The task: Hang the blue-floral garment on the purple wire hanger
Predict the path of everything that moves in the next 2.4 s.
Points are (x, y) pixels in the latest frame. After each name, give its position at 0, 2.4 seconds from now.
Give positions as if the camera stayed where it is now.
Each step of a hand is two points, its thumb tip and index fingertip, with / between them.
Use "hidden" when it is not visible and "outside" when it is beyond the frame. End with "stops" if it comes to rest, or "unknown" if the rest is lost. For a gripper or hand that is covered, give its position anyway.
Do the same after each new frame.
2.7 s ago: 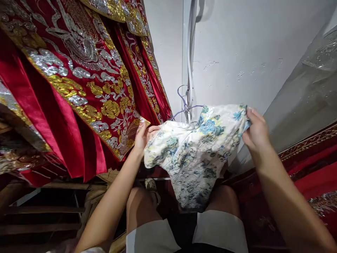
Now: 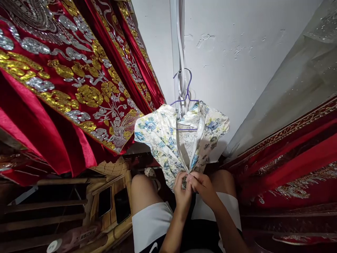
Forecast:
blue-floral white garment: (180, 141) (182, 176)
left hand: (190, 179)/(190, 176) (179, 157)/(178, 149)

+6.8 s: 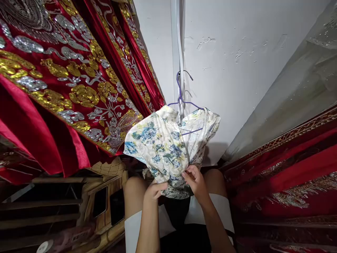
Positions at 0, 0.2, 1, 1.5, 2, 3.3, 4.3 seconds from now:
blue-floral white garment: (171, 148) (170, 148) (180, 142) (185, 140) (183, 145) (191, 168) (183, 162)
left hand: (170, 179)/(169, 164) (170, 176)/(171, 165) (183, 175)/(184, 179) (194, 178)/(194, 182) (183, 124)/(186, 126) (195, 171)/(198, 167) (153, 157)/(154, 161)
right hand: (182, 173)/(186, 173) (179, 174)/(181, 179) (182, 174)/(183, 184) (188, 118)/(183, 125) (186, 127)/(184, 135) (197, 151)/(181, 167) (206, 132)/(202, 131)

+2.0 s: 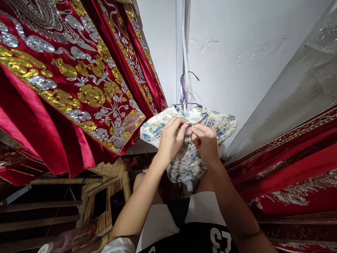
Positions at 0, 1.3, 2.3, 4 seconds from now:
blue-floral white garment: (187, 144) (194, 167) (186, 161) (180, 147)
left hand: (188, 124)/(190, 126) (199, 170)/(202, 166) (156, 156)/(157, 161) (130, 121)/(144, 122)
right hand: (190, 126)/(188, 134) (200, 151)/(184, 166) (209, 132)/(204, 131) (220, 133)/(201, 132)

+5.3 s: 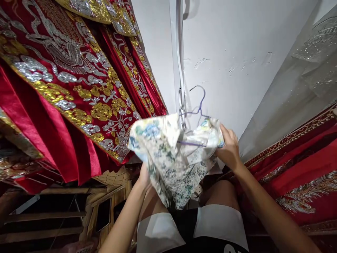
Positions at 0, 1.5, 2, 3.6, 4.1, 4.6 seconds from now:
blue-floral white garment: (175, 155) (177, 153) (183, 149) (187, 146) (193, 184) (185, 181)
purple wire hanger: (197, 125) (180, 121) stops
right hand: (210, 144)/(214, 125) (189, 176)/(189, 190) (187, 183)/(188, 193) (192, 163)/(194, 173) (197, 168)/(195, 179) (189, 165)/(187, 166)

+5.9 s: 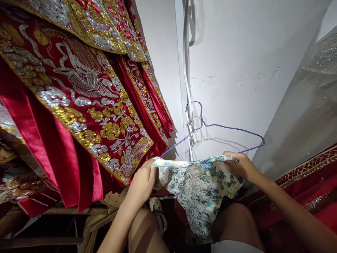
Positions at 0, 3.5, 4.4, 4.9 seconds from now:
blue-floral white garment: (200, 188) (188, 172) (203, 168) (199, 173)
left hand: (159, 164)/(162, 160) (186, 204)/(186, 200) (204, 221)/(205, 223) (214, 228)/(220, 236)
right hand: (221, 159)/(227, 166) (206, 206)/(210, 222) (199, 216)/(203, 231) (215, 213)/(214, 223)

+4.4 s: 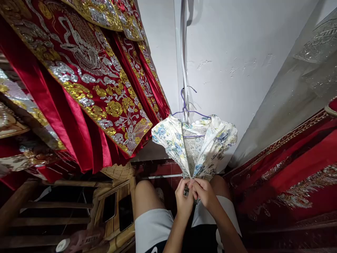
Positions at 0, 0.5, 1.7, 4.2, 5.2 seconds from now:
blue-floral white garment: (194, 146) (190, 149) (191, 166) (199, 195) (190, 167)
left hand: (192, 185)/(193, 186) (199, 188)/(203, 193) (186, 135)/(188, 125) (185, 196)/(170, 192) (162, 125)/(162, 126)
right hand: (188, 179)/(191, 190) (200, 176)/(199, 183) (200, 128)/(199, 134) (207, 174)/(207, 177) (213, 142)/(208, 143)

